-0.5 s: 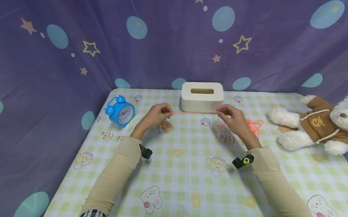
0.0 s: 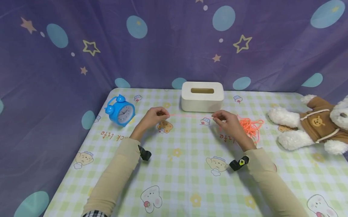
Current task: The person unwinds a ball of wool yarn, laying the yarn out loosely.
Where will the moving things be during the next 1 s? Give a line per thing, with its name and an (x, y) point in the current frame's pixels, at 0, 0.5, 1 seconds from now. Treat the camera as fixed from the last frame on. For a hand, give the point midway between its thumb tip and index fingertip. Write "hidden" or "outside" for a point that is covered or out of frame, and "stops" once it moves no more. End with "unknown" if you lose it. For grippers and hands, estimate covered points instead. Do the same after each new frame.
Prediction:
orange wool yarn: (191, 116) (188, 120) (188, 124)
left hand: (165, 116) (163, 120) (163, 123)
right hand: (208, 117) (204, 121) (202, 123)

